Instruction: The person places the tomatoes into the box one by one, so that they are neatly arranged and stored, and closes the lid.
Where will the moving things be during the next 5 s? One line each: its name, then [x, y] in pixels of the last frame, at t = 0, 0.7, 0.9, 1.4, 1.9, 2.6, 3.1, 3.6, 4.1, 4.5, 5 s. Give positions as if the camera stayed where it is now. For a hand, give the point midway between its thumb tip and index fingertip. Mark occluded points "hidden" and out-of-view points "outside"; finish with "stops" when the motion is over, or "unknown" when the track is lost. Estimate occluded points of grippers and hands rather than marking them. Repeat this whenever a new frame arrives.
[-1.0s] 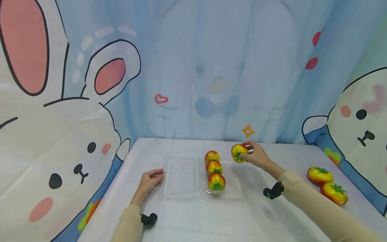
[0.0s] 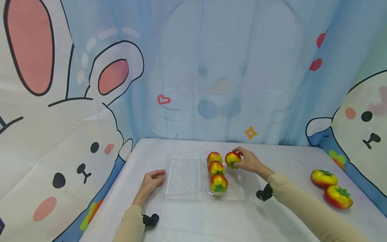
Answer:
red-yellow tomato: [219, 184] [219, 184] [219, 184] [219, 184] [219, 184] [219, 184] [219, 184] [219, 184] [235, 187] stops
right hand: [242, 157] [241, 161] [241, 161] [241, 159] [244, 157] [234, 168] [229, 167] [230, 161] [239, 175] [241, 178] [244, 181]

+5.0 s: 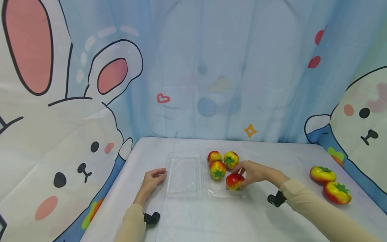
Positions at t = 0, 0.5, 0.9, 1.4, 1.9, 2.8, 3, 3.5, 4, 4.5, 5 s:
red-yellow tomato: [235, 182] [234, 176] [235, 176] [234, 173] stops
red-yellow tomato: [323, 175] [323, 175] [323, 175] [323, 175] [323, 175] [323, 175] [321, 174] [320, 175] [314, 171] [292, 159] [256, 157]
right hand: [244, 178] [243, 175] [244, 172] [243, 167] [244, 167] [326, 161] [328, 167] [332, 168] [325, 167] [301, 155] [266, 154]

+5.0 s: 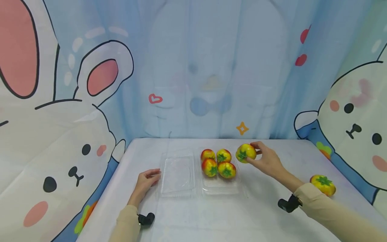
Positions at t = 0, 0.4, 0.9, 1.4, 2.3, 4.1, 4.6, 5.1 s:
red-yellow tomato: [246, 153] [222, 166] [212, 177] [212, 179] stops
red-yellow tomato: [323, 186] [323, 186] [323, 186] [323, 186] [323, 186] hidden hidden [307, 183]
right hand: [257, 151] [233, 162] [223, 172] [222, 176] [222, 176] unknown

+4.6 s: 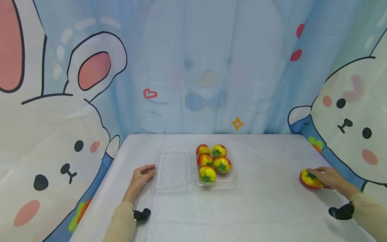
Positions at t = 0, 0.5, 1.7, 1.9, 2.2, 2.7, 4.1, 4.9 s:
red-yellow tomato: hidden [300, 176] [228, 170] [226, 171] [225, 172] stops

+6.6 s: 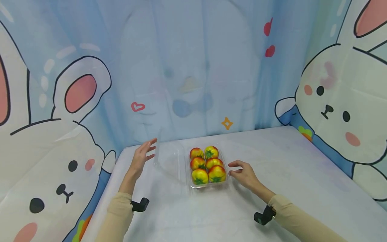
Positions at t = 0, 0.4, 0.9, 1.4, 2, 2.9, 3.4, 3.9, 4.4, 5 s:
clear plastic clamshell box: [189, 165] [193, 163] [200, 161] [206, 161] stops
left hand: [166, 140] [170, 135] [182, 132] [195, 134] [208, 140] [215, 146] stops
right hand: [239, 167] [239, 167] [239, 168] [241, 168] [243, 168] [242, 173] [241, 172] [241, 172] [239, 172] [242, 155]

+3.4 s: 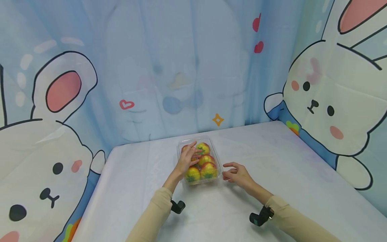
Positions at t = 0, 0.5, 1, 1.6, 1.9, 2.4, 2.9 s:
right hand: [232, 168] [232, 167] [230, 168] [232, 151] [230, 142] [222, 135] [220, 140]

